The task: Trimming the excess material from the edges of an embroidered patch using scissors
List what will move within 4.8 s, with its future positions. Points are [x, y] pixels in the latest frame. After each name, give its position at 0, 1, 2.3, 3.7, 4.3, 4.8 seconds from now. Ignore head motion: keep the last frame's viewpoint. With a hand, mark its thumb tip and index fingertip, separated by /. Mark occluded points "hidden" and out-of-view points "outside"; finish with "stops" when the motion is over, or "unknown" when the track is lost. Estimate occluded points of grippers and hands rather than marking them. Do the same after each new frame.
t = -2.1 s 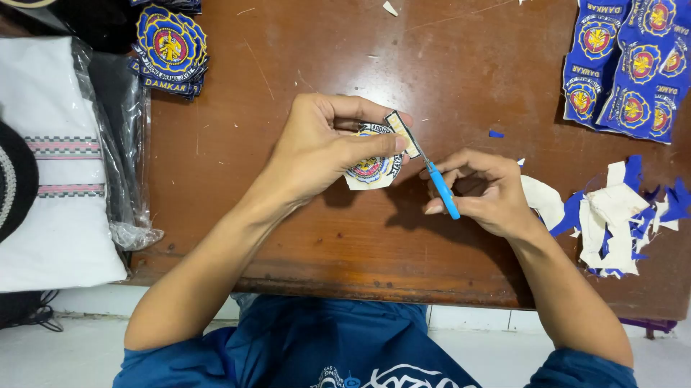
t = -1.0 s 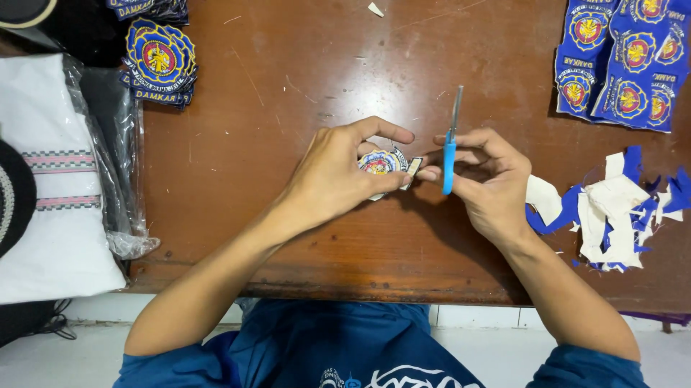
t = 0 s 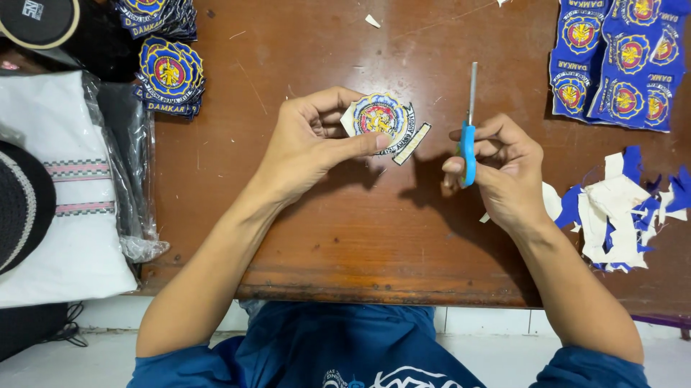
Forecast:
blue-handled scissors: [469, 135] [461, 143] [463, 144] [432, 173] [440, 161] [436, 170]
left hand: [388, 144]/[376, 119] [380, 149]/[373, 117] [354, 137]/[392, 121] [389, 140]/[384, 92] [382, 130]/[371, 117] [370, 117]/[356, 106]
right hand: [446, 164]/[472, 147] [438, 174]/[468, 149] [450, 177]/[461, 153] [431, 211]/[430, 178] [437, 196]/[442, 171] [439, 212]/[430, 175]

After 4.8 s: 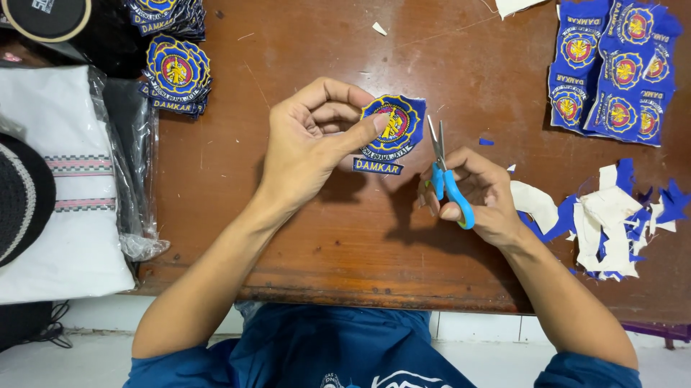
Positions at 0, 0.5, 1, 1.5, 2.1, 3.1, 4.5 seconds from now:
embroidered DAMKAR patch: [391, 131] [400, 135] [404, 144] [398, 149] [401, 133] [385, 154] [400, 125]
blue-handled scissors: [443, 175] [438, 179] [444, 179] [435, 183] [452, 166] [439, 180] [429, 183]
left hand: [383, 121]/[368, 109] [391, 130]/[374, 117] [405, 151]/[401, 131] [404, 154]/[388, 124] [398, 153]/[403, 154] [401, 140]/[407, 123] [402, 153]/[410, 89]
right hand: [445, 216]/[436, 180] [441, 222]/[430, 184] [443, 219]/[437, 186] [435, 223]/[434, 186] [447, 201]/[441, 169] [441, 220]/[435, 185] [425, 216]/[426, 187]

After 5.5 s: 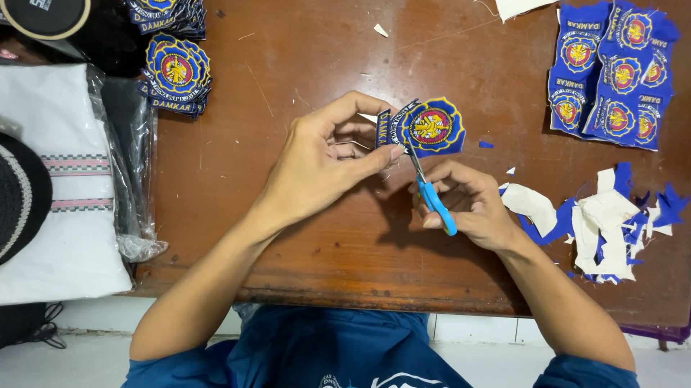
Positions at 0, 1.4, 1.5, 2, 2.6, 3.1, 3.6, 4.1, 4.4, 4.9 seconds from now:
embroidered DAMKAR patch: [423, 127] [416, 144] [417, 144] [415, 143] [418, 146] [415, 142] [413, 140] [415, 140] [415, 130] [423, 119]
left hand: [398, 154]/[396, 122] [391, 164]/[388, 127] [391, 165]/[388, 127] [388, 164]/[382, 125] [390, 165]/[385, 128] [390, 165]/[382, 124] [388, 165]/[382, 125] [388, 166]/[382, 122] [390, 158]/[381, 113] [400, 151]/[398, 125]

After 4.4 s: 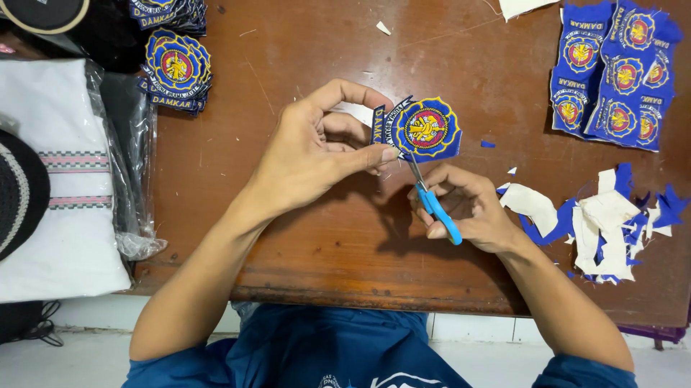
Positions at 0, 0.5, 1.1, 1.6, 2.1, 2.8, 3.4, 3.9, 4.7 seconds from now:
embroidered DAMKAR patch: [419, 129] [427, 118] [428, 128] [426, 132] [411, 145] [407, 153] [407, 162] stops
blue-handled scissors: [426, 196] [430, 191] [439, 184] [444, 179] [443, 181] [435, 187] [435, 194] stops
left hand: [394, 158]/[384, 112] [404, 150]/[401, 124] [415, 163]/[405, 136] [420, 161]/[397, 152] [421, 159]/[422, 150] [417, 163]/[394, 165] [420, 166]/[392, 171] [420, 162]/[419, 159] [416, 163]/[419, 151]
right hand: [427, 234]/[425, 202] [434, 232]/[432, 200] [446, 229]/[430, 191] [447, 225]/[435, 186] [443, 222]/[442, 189] [441, 233]/[433, 199] [435, 231]/[430, 197] [450, 226]/[435, 200] [438, 228]/[437, 193]

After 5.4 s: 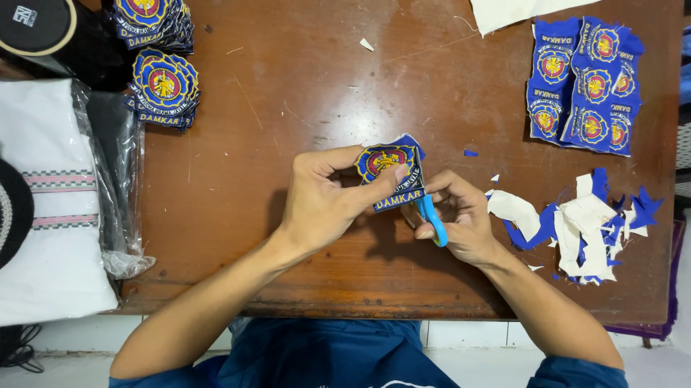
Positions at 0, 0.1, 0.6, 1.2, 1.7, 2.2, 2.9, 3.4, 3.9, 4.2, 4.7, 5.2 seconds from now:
embroidered DAMKAR patch: [392, 171] [391, 172] [389, 173] [388, 176] [385, 178] [384, 183] [381, 187] [377, 189] [379, 189] stops
left hand: [403, 175]/[403, 165] [401, 174]/[403, 162] [400, 176]/[400, 168] [397, 179]/[395, 180] [398, 183]/[404, 166] [393, 187]/[398, 177] [391, 190]/[370, 204] [386, 193]/[360, 206] [387, 195]/[383, 199] [389, 200]/[387, 200] stops
right hand: [418, 234]/[426, 200] [419, 234]/[427, 201] [417, 236]/[424, 200] [421, 239]/[426, 201] [420, 239]/[426, 199] [423, 244]/[426, 205] [421, 245]/[427, 208] [420, 246]/[425, 212] [429, 250]/[427, 215] [430, 254]/[425, 216] [428, 253]/[424, 214] [432, 257]/[422, 217]

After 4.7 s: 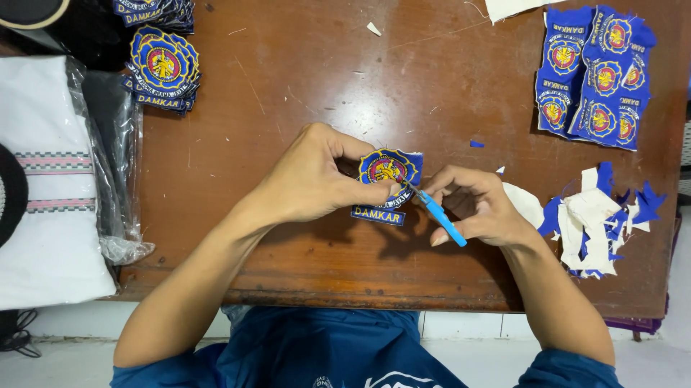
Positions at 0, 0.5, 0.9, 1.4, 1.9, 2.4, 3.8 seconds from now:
embroidered DAMKAR patch: [387, 183] [389, 182] [390, 174] [403, 176] [416, 179] [409, 177] [417, 173]
blue-handled scissors: [430, 204] [429, 204] [432, 201] [439, 199] [448, 197] [439, 197] [445, 197]
left hand: [394, 190]/[395, 190] [395, 189]/[396, 191] [401, 179]/[395, 185] [416, 180]/[418, 179] [431, 185]/[437, 180] [420, 163]/[410, 156] [426, 160]/[419, 151]
right hand: [434, 243]/[431, 204] [439, 246]/[429, 206] [446, 247]/[435, 206] [451, 241]/[435, 204] [462, 236]/[440, 205] [438, 231]/[420, 190] [436, 225]/[425, 185]

